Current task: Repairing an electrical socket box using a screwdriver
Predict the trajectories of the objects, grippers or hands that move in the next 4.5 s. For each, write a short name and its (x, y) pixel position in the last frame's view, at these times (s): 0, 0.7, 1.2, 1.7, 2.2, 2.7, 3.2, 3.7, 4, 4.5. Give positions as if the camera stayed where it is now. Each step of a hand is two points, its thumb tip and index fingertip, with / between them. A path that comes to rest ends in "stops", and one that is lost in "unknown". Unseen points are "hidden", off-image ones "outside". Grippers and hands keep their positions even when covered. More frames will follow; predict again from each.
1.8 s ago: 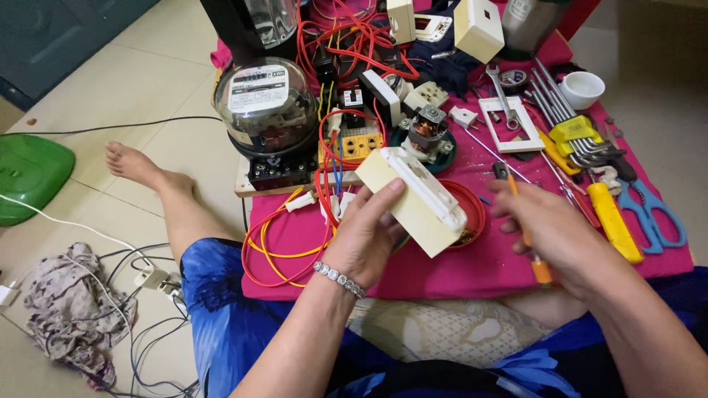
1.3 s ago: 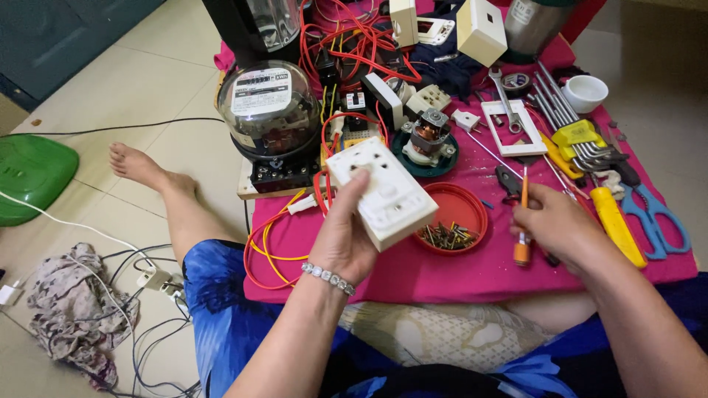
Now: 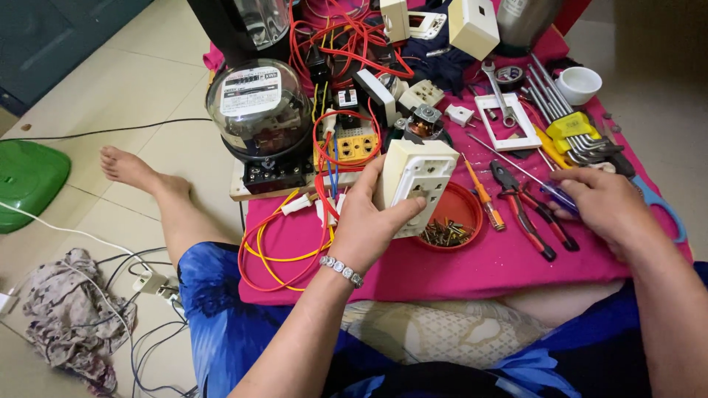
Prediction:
cream socket box: (417, 186) (394, 180) (391, 183) (387, 190) (389, 184) (387, 184) (390, 183) (390, 182) (392, 180) (391, 176)
long red-handled screwdriver: (561, 177) (573, 180) (531, 206) (511, 235) (515, 246) (508, 244) (513, 248) (506, 255) (504, 262) (509, 263)
left hand: (420, 203)/(401, 158) (404, 201)/(373, 160) (407, 203)/(376, 167) (406, 206)/(372, 171) (407, 195)/(374, 165) (405, 192)/(374, 163) (413, 197)/(381, 165) stops
right hand: (563, 182)/(548, 177) (574, 186)/(583, 184) (544, 238)/(546, 228) (532, 263)/(521, 247) (537, 282)/(518, 241) (526, 275)/(507, 242) (536, 276)/(515, 244) (535, 277)/(509, 256) (542, 269)/(544, 305) (528, 268)/(515, 282)

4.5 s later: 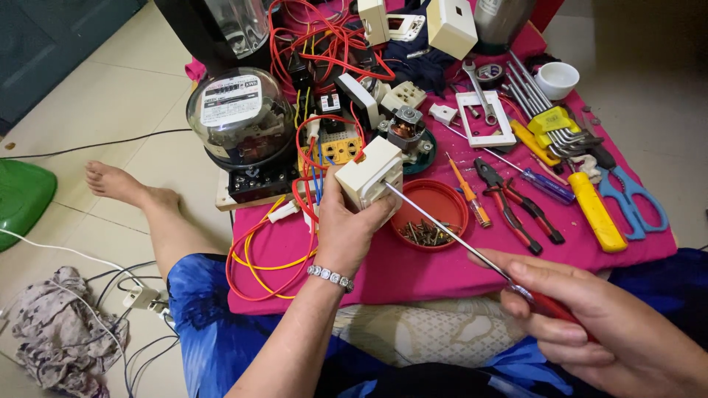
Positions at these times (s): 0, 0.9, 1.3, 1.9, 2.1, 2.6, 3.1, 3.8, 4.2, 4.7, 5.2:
cream socket box: (371, 179) (368, 173) (363, 176) (357, 174) stops
long red-handled screwdriver: (485, 261) (473, 267) (473, 256) (460, 244) (464, 266) (463, 256) (464, 244) (461, 253) (469, 242) stops
left hand: (393, 200)/(366, 167) (391, 194)/(363, 162) (390, 194)/(361, 167) (384, 194)/(352, 164) (387, 192)/(356, 165) (386, 192)/(354, 165) (385, 195)/(353, 164) (384, 191)/(354, 164) stops
right hand: (508, 265)/(496, 279) (499, 287)/(471, 274) (484, 289)/(469, 237) (474, 276)/(460, 232) (480, 279)/(454, 278) (485, 268)/(467, 272) (483, 279)/(471, 235) (487, 278)/(464, 261) (487, 280)/(475, 236) (490, 273)/(491, 223) (499, 263)/(481, 243)

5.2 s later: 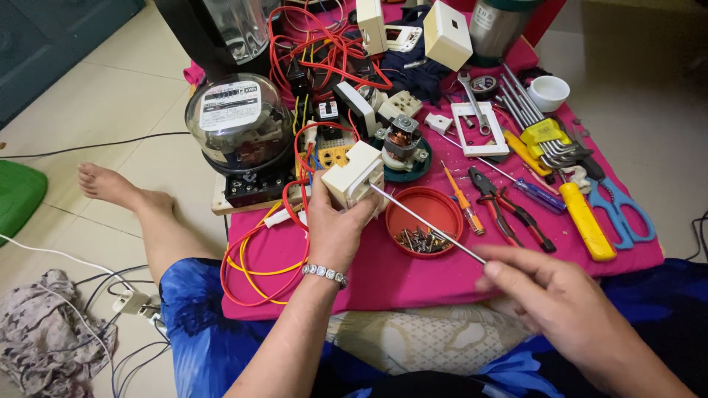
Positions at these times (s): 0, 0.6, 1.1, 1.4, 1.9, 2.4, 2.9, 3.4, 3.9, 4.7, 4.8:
long red-handled screwdriver: (465, 249) (466, 238) (471, 242) (475, 237) (474, 235) (474, 237) (471, 239) stops
right hand: (493, 271)/(475, 251) (489, 274)/(480, 234) (496, 271)/(479, 233) (501, 261)/(486, 236) (501, 266)/(487, 236) (497, 267)/(489, 229) (501, 253)/(476, 240) (491, 266)/(476, 236) (491, 271)/(475, 231) (489, 262)/(470, 233) (497, 251)/(470, 238)

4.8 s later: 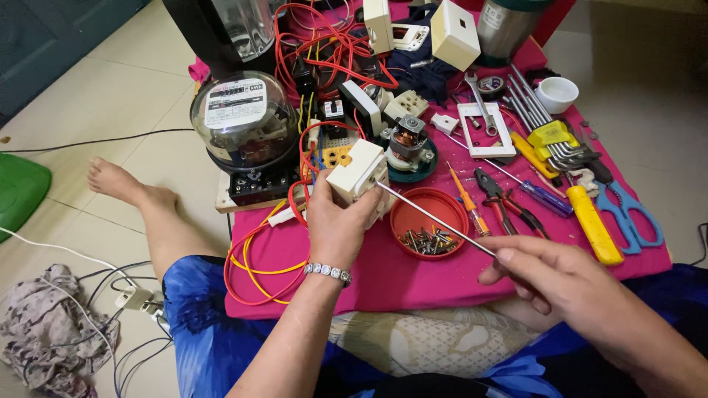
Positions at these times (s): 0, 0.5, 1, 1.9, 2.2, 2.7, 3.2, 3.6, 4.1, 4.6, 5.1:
long red-handled screwdriver: (476, 244) (477, 246) (482, 238) (487, 238) (487, 238) (487, 235) (485, 238) (484, 240) (488, 234) (493, 228) (495, 230)
right hand: (503, 254)/(475, 241) (494, 271)/(475, 246) (500, 269)/(488, 236) (504, 265)/(489, 232) (506, 268)/(492, 233) (508, 260)/(495, 223) (512, 249)/(487, 243) (509, 251)/(484, 250) (518, 255)/(500, 235) (520, 258)/(503, 223) (524, 260)/(509, 219)

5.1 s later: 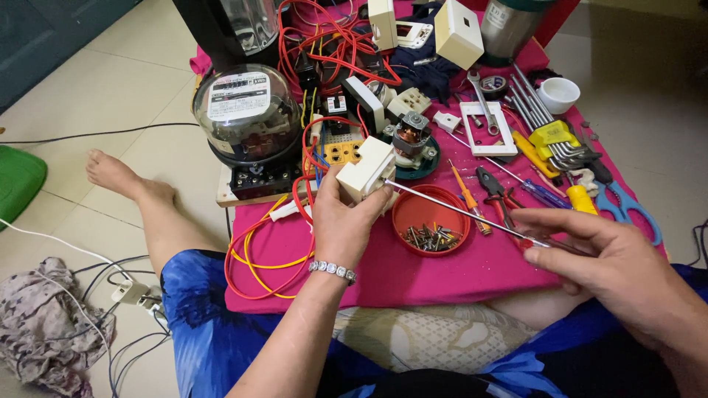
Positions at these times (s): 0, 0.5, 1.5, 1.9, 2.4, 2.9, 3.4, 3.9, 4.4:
right hand: (526, 257)/(511, 217) (525, 252)/(501, 222) (529, 239)/(503, 218) (540, 230)/(510, 214) (526, 252)/(506, 229) (517, 260)/(517, 254) (512, 256)/(532, 278) (527, 258)/(513, 247) (524, 234)/(514, 278)

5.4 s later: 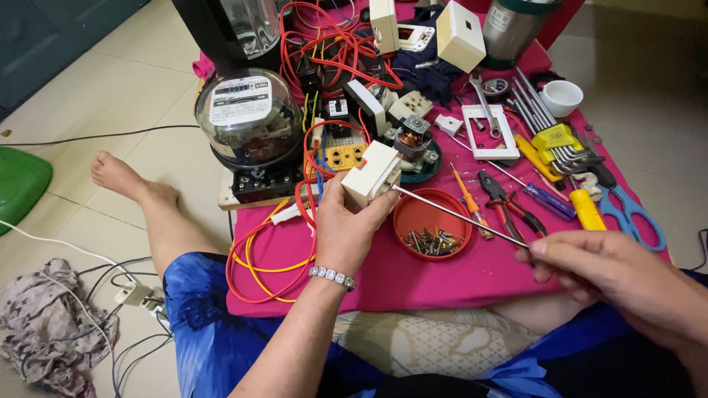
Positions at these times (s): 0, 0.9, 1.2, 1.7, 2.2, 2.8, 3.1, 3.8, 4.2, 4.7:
long red-handled screwdriver: (502, 235) (500, 241) (501, 242) (502, 240) (508, 236) (507, 239) (503, 237) (507, 235) (506, 242) (494, 251)
right hand: (536, 247)/(512, 260) (528, 249)/(514, 275) (534, 249)/(507, 251) (527, 251)/(522, 280) (528, 263)/(531, 259) (533, 239)/(505, 266) (525, 259)/(518, 256) (530, 261)/(527, 252) (526, 270)/(516, 252) (510, 269)/(506, 284)

